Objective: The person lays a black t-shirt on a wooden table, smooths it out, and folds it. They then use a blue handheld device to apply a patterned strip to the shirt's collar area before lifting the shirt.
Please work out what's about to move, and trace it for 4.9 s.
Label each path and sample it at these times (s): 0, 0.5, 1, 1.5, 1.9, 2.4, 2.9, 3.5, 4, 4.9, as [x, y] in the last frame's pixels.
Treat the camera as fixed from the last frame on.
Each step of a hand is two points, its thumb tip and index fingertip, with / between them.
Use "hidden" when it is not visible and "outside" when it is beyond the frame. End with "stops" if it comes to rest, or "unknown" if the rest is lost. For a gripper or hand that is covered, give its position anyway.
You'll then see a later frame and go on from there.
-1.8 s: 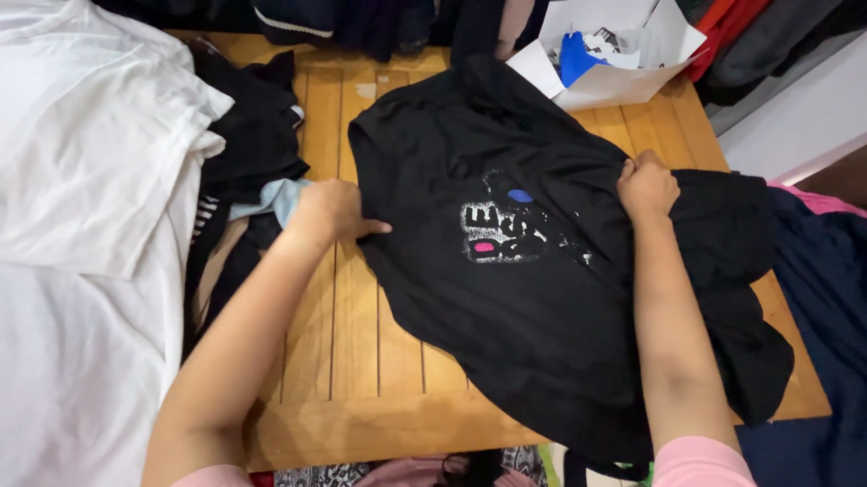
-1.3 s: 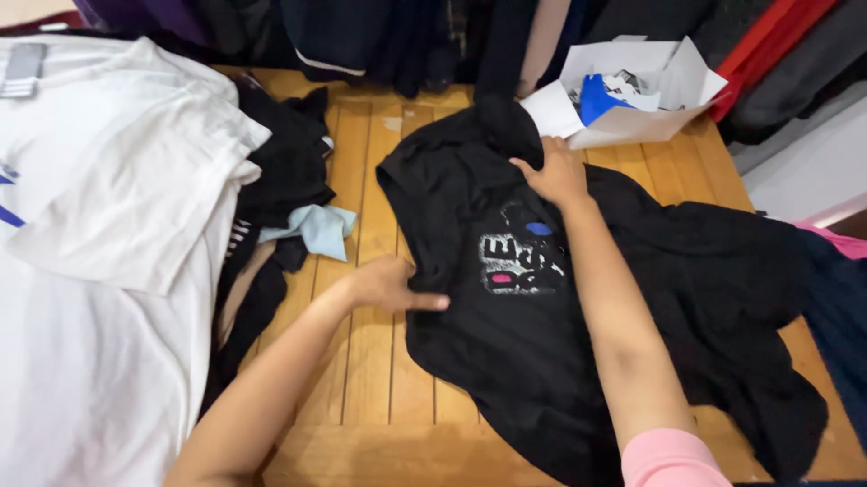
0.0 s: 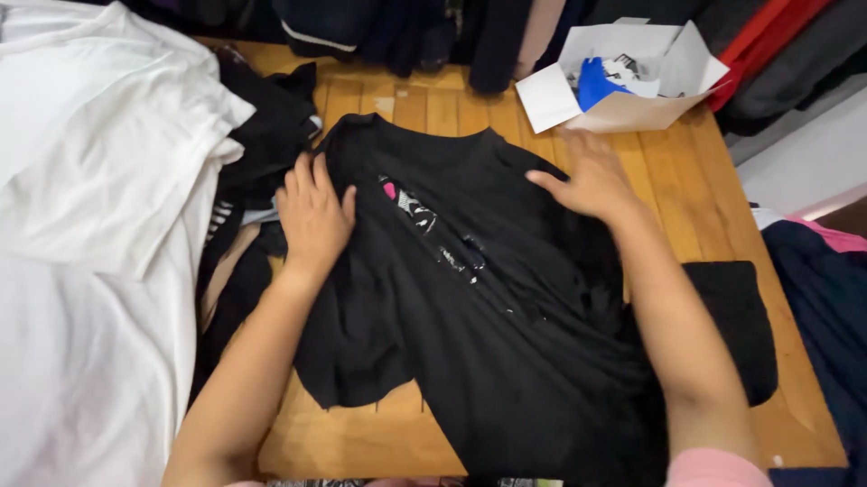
black printed t-shirt: [494, 298] [500, 298] [476, 323] [470, 295] [468, 290] [466, 280] [471, 289] [480, 292] stops
left hand: [352, 192]/[319, 155] [331, 199]/[317, 201] [321, 150]/[297, 139] [299, 126]/[292, 126] [374, 152]/[355, 142] [338, 100]/[320, 98] [350, 120]/[346, 125] [333, 196]/[332, 183] [400, 238]/[394, 202] [398, 151]/[359, 128]
right hand: [531, 174]/[560, 129] [541, 169]/[558, 176] [613, 203]/[630, 213] [567, 137]/[576, 136] [564, 146]/[572, 137] [624, 111]/[622, 109] [551, 151]/[569, 128] [648, 196]/[668, 177] [545, 226]/[557, 197] [579, 172]/[588, 174]

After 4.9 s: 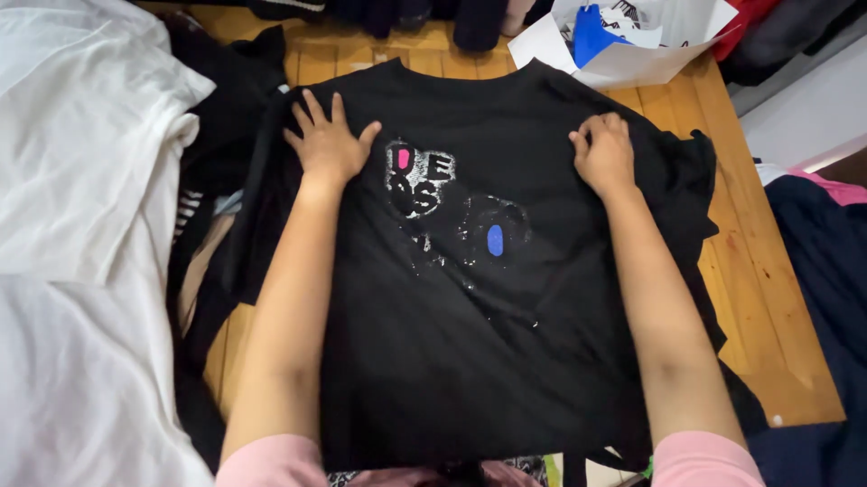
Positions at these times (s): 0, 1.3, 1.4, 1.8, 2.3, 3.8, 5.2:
black printed t-shirt: [474, 268] [449, 306] [452, 306] [460, 302] [456, 289] [433, 327] [391, 322]
left hand: [379, 123]/[336, 100] [307, 168]/[298, 164] [304, 167]/[296, 161] [355, 129]/[347, 117] [333, 73]/[333, 73] [506, 142]/[504, 110] [383, 111]/[364, 102]
right hand: [573, 135]/[583, 136] [561, 157]/[573, 162] [566, 155]/[583, 147] [542, 122]/[560, 107] [529, 112]/[536, 113] [526, 140]/[528, 122] [647, 136]/[662, 135]

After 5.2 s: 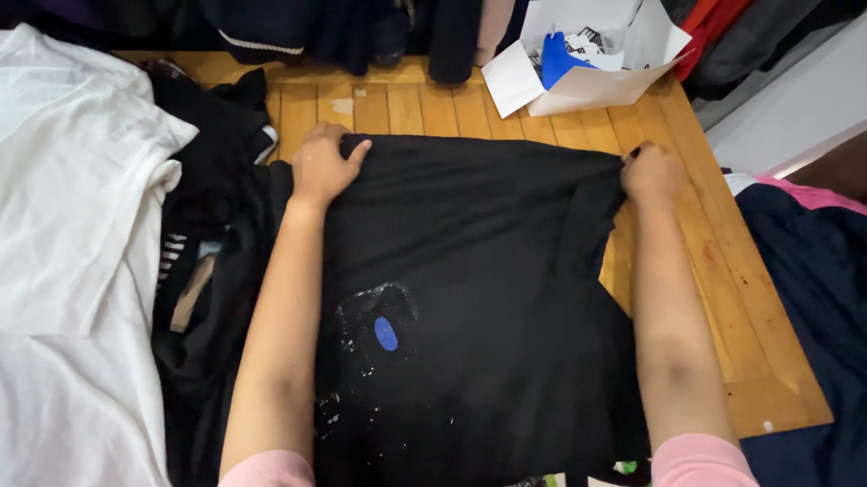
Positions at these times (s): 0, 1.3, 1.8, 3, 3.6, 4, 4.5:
black printed t-shirt: [386, 352] [448, 343] [463, 347] [471, 339] stops
blue tagging gun: [558, 58] [558, 58] [558, 58] [564, 65] [569, 65] [611, 38] [611, 36]
left hand: [369, 145]/[350, 138] [345, 163]/[323, 160] [394, 160]/[378, 145] [540, 106]/[548, 85] [535, 93]/[541, 88] [570, 97]/[547, 87] [558, 102]/[556, 94]
right hand: [625, 155]/[639, 153] [571, 163]/[580, 166] [511, 179]/[519, 159] [589, 68]/[592, 52] [581, 91]/[584, 52] [612, 70]/[609, 37] [610, 71]/[610, 33]

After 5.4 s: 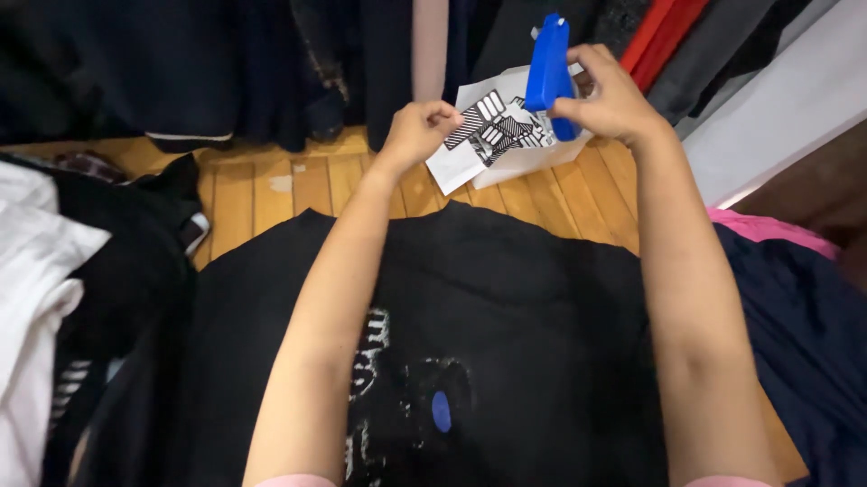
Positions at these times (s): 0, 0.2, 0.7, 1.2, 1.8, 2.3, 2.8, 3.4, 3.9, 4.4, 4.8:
blue tagging gun: [550, 72] [565, 81] [511, 209] [454, 271] [405, 293] [415, 305] [413, 309] [411, 313] [397, 306] [380, 317] [379, 315]
black-and-white striped tag: [473, 120] [446, 122] [351, 225] [349, 255] [359, 273] [355, 282] [355, 283] [353, 284] [333, 280] [325, 290] [331, 285]
left hand: [460, 119]/[459, 123] [427, 142]/[429, 129] [347, 226]/[342, 219] [347, 253]/[345, 240] [360, 270]/[359, 248] [371, 275]/[375, 274] [314, 217]/[291, 209] [301, 223]/[300, 220] [321, 235]/[329, 241] [325, 257]/[338, 215] [331, 253]/[344, 234]
right hand: [549, 110]/[556, 66] [569, 127]/[570, 69] [506, 253]/[515, 205] [460, 300]/[449, 260] [409, 290]/[400, 260] [405, 327]/[392, 261] [411, 326]/[386, 266] [413, 328]/[385, 269] [398, 316]/[365, 260] [386, 308]/[348, 271] [389, 302]/[350, 267]

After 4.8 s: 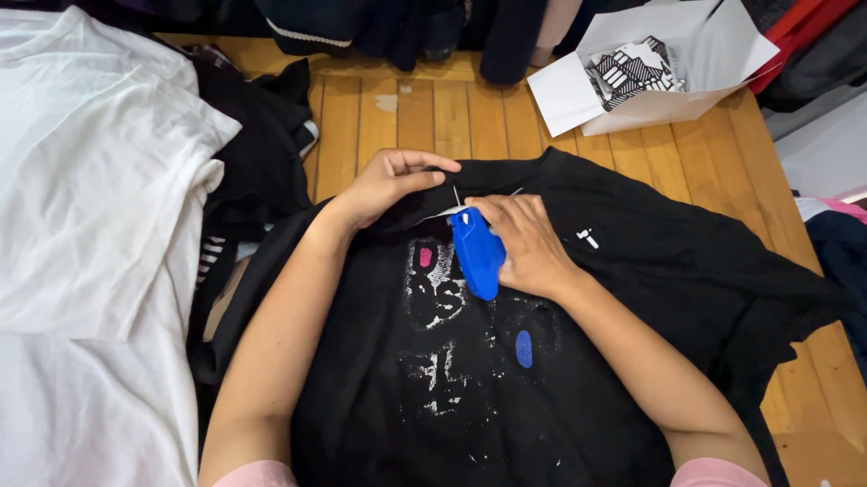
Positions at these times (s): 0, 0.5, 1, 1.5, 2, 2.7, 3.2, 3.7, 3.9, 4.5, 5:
left hand: [440, 183]/[454, 166] [453, 190]/[460, 168] [463, 187]/[465, 172] [458, 174]/[462, 150] [462, 178]/[463, 149] [458, 178]/[463, 143] [460, 181]/[463, 152] [446, 180]/[466, 144] [450, 180]/[468, 142] [454, 176]/[460, 150] [462, 174]/[464, 145]
right hand: [488, 242]/[463, 199] [485, 242]/[471, 195] [487, 240]/[474, 192] [486, 239]/[479, 187] [479, 245]/[475, 190] stops

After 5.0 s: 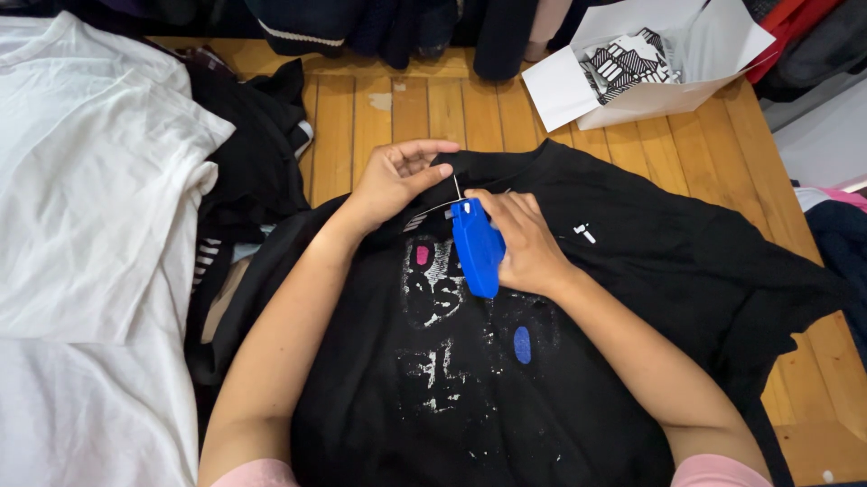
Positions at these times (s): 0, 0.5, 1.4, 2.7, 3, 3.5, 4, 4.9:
blue tagging gun: [477, 246] [477, 244] [476, 241] [474, 240] [475, 240] [498, 226] [507, 230] [499, 230]
black-and-white striped tag: [429, 211] [430, 209] [432, 205] [435, 207] [436, 210] [449, 209] [461, 211] [452, 209]
left hand: [455, 171]/[457, 142] [453, 168]/[452, 140] [459, 175]/[458, 159] [465, 175]/[464, 158] [466, 176]/[466, 161] [466, 175]/[468, 159] [472, 182]/[474, 167] [468, 172]/[471, 165]
right hand: [473, 246]/[466, 190] [471, 247]/[468, 188] [468, 243]/[477, 185] [470, 239]/[475, 182] [472, 240]/[478, 182] [501, 205]/[507, 191] [515, 202]/[518, 205] [512, 197]/[508, 199]

